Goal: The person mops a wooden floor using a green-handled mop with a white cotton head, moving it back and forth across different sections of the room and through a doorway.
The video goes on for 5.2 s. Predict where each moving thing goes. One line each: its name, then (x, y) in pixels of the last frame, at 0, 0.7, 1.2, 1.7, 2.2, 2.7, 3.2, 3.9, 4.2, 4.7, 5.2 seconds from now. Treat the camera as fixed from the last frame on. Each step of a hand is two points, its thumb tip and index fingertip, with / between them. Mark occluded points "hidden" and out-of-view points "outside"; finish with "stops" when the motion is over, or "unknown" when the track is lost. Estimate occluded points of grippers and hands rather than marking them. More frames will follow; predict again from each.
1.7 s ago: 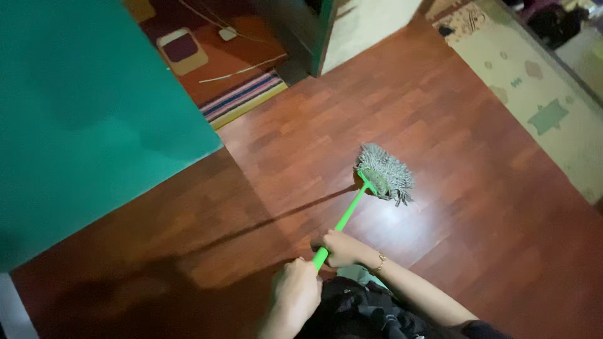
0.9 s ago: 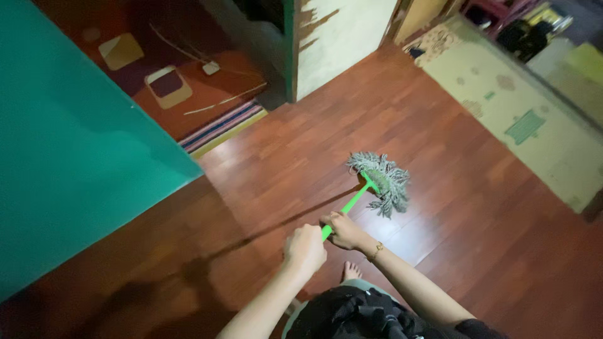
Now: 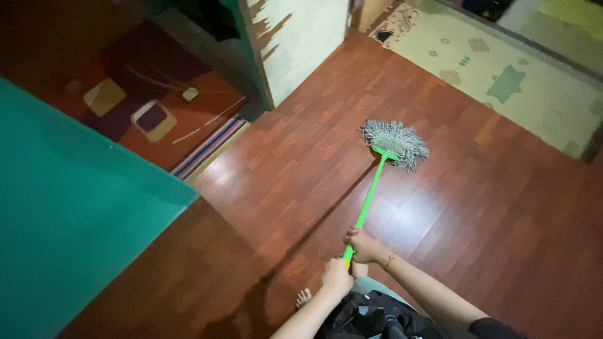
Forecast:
green-handled string mop: (374, 183) (368, 211) (398, 191) (417, 150) (400, 197) (364, 250) (392, 233) (464, 162) (493, 147) (515, 184) (455, 267)
left hand: (350, 271)/(345, 269) (356, 306)/(342, 298) (401, 276)/(389, 272) (412, 229)/(406, 222) (362, 284)/(359, 280) outside (345, 334)/(337, 330) (453, 232)/(438, 212) (439, 208)/(432, 187) (434, 212)/(443, 195) (413, 284)/(448, 289)
right hand: (347, 255)/(349, 248) (334, 279)/(342, 273) (374, 251)/(380, 247) (397, 213)/(401, 209) (366, 268)/(363, 258) (317, 321)/(329, 318) (349, 310)/(346, 305) (446, 211)/(442, 202) (474, 199)/(475, 188) (540, 266)/(536, 265) outside

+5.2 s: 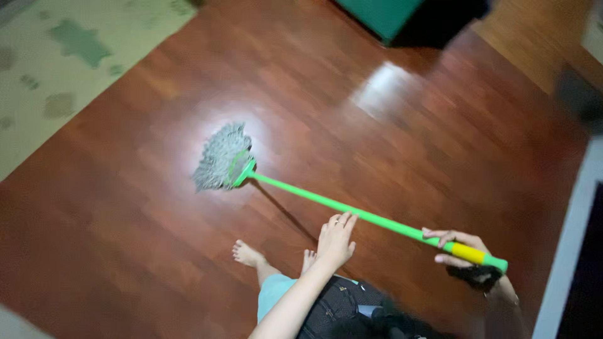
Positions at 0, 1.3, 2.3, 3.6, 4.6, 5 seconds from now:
green-handled string mop: (325, 201) (285, 159) (435, 236) (348, 96) (454, 164) (422, 110)
left hand: (354, 246)/(353, 214) (332, 201)/(331, 200) (504, 306)/(508, 307) (376, 146)/(373, 146) (514, 218)/(513, 217) (471, 149)/(466, 151)
right hand: (438, 256)/(438, 245) (400, 235)/(381, 209) outside (459, 170)/(446, 152) outside/(597, 243) (556, 160)/(540, 146)

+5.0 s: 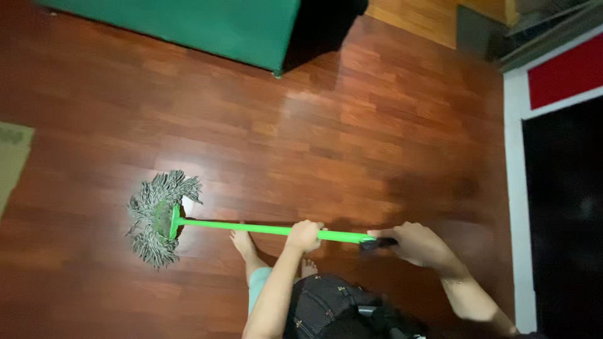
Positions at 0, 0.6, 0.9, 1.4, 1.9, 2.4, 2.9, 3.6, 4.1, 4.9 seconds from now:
green-handled string mop: (245, 227) (172, 216) (195, 211) (310, 218) (252, 189) (152, 131) (198, 146) (336, 210) (284, 191) (168, 163)
left hand: (323, 232)/(321, 233) (252, 219)/(246, 219) (270, 234)/(273, 231) (379, 261)/(377, 254) (301, 227)/(300, 226) (221, 179)/(220, 175) (277, 191)/(281, 177) (425, 262)/(429, 256) (376, 232)/(376, 225) (268, 188)/(267, 184)
right hand: (386, 250)/(369, 233) (299, 228)/(288, 213) (328, 247)/(320, 230) (455, 298)/(443, 273) (363, 253)/(343, 236) (233, 176)/(220, 165) (302, 195)/(288, 181) (485, 279)/(463, 263) (426, 250)/(405, 226) (309, 210)/(285, 192)

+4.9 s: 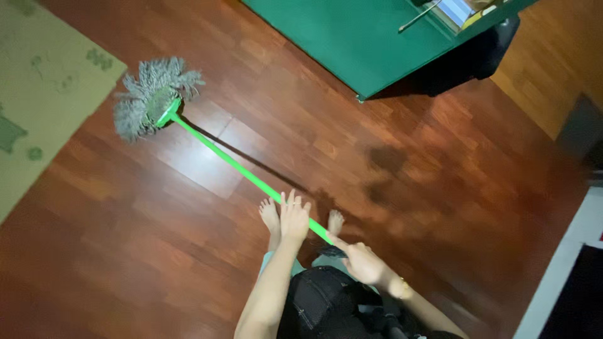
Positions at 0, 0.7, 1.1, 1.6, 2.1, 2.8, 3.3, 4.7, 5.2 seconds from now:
green-handled string mop: (221, 153) (369, 201) (379, 174) (308, 114) (250, 70) (403, 173) (405, 191) (302, 107) (399, 194)
left hand: (306, 210)/(306, 205) (462, 273)/(470, 266) (454, 245)/(456, 241) (369, 176)/(365, 174) (313, 137)/(310, 130) (483, 240)/(490, 233) (471, 263)/(477, 255) (352, 188)/(353, 186) (492, 269)/(487, 264)
right hand: (346, 258)/(327, 229) (543, 315)/(517, 278) (519, 282)/(499, 251) (403, 189)/(388, 173) (343, 149)/(332, 133) (562, 275)/(544, 249) (550, 296)/(531, 276) (386, 209)/(384, 187) (545, 328)/(522, 297)

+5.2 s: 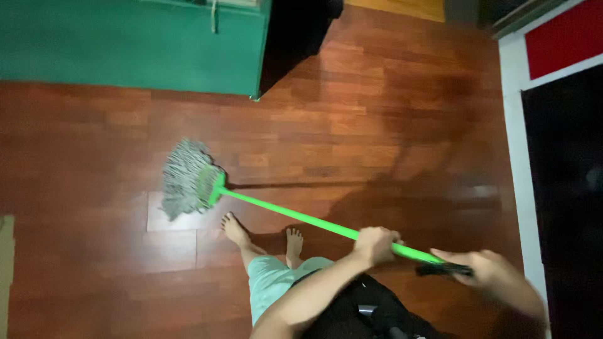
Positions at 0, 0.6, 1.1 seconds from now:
green-handled string mop: (292, 214) (292, 179) (254, 166)
left hand: (397, 248)/(393, 244) (358, 184)/(360, 181) (320, 105)/(320, 93)
right hand: (464, 275)/(438, 253) (439, 196)/(429, 196) (402, 172)/(400, 173)

